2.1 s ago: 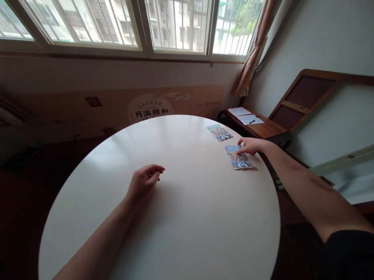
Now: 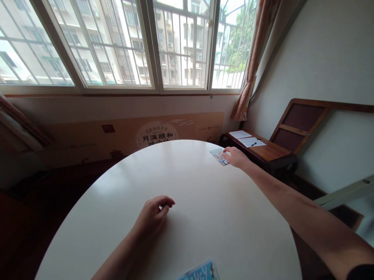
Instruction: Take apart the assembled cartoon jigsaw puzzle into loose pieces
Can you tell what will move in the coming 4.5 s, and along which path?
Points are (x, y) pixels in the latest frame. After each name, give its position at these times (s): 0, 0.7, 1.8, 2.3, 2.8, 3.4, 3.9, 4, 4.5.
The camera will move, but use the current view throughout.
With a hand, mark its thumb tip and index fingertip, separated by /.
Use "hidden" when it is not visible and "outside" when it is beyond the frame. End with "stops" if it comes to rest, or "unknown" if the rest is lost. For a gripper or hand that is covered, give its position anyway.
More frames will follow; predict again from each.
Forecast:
cartoon jigsaw puzzle: (221, 156) (215, 158) (187, 212) (187, 210) (186, 210) (185, 209) (186, 211) (187, 211) (188, 213)
left hand: (166, 207)/(174, 207) (165, 205)/(171, 204) (172, 194)/(172, 191) (170, 193)/(171, 191) (168, 194)/(170, 192) (168, 195)/(171, 195) (169, 196)/(171, 195) stops
right hand: (222, 155)/(224, 154) (214, 162)/(217, 158) (188, 196)/(184, 184) (186, 198)/(182, 185) (185, 205)/(179, 194) (184, 206)/(177, 194) (184, 213)/(175, 195) stops

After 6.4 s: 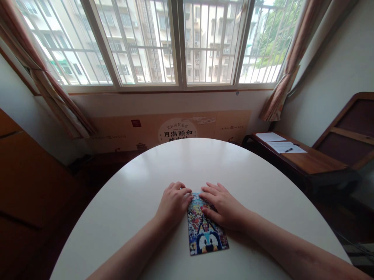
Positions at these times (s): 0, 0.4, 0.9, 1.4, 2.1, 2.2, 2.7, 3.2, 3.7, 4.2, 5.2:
cartoon jigsaw puzzle: (205, 222) (203, 222) (206, 224) (206, 223) (202, 234) (201, 232) (201, 232) (203, 234) (203, 234) (202, 234) (198, 237)
small blue jigsaw piece: hidden (190, 194) (182, 190) hidden hidden hidden hidden hidden (182, 188) stops
small blue jigsaw piece: hidden hidden hidden hidden hidden hidden hidden (198, 200) (175, 190) (179, 193) hidden
left hand: (190, 195)/(192, 194) (189, 194)/(192, 193) (179, 184)/(181, 183) (181, 188)/(185, 182) (195, 205)/(195, 201) (195, 204)/(195, 201) (194, 204)/(195, 199) (194, 203)/(196, 204) (173, 189)/(175, 190) (174, 191)/(176, 192) (195, 208)/(193, 208)
right hand: (203, 211)/(198, 197) (201, 210)/(196, 197) (204, 211)/(198, 197) (207, 203)/(203, 187) (206, 217)/(200, 203) (205, 216)/(200, 202) (205, 216)/(201, 203) (206, 216)/(201, 204) (207, 213)/(200, 204) (207, 213)/(200, 204) (206, 212)/(202, 208)

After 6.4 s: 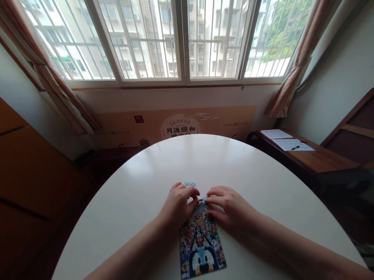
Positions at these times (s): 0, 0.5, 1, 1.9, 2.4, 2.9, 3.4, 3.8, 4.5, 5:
small blue jigsaw piece: (200, 198) (182, 182) (190, 190) stops
small blue jigsaw piece: hidden hidden hidden hidden (203, 201) (202, 201) (201, 202) (195, 193) (174, 180) (176, 178)
left hand: (195, 201)/(199, 199) (181, 182)/(180, 180) (183, 184)/(188, 182) (195, 204)/(199, 199) (197, 201)/(201, 201) (192, 191)/(195, 193) (198, 202)/(201, 202) (193, 190)/(195, 194) (175, 179)/(176, 179) (176, 179)/(179, 177)
right hand: (209, 212)/(203, 205) (211, 213)/(206, 207) (210, 211)/(205, 206) (208, 215)/(204, 211) (209, 215)/(207, 212) (207, 215)/(204, 211) stops

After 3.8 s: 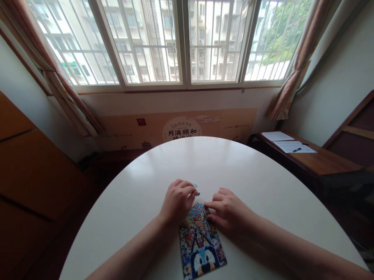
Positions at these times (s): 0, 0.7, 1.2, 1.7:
small blue jigsaw piece: (197, 194) (177, 181) (178, 179) (176, 185)
left hand: (195, 191)/(196, 194) (177, 180)/(178, 180) (178, 180)/(181, 178) (176, 185)/(179, 184)

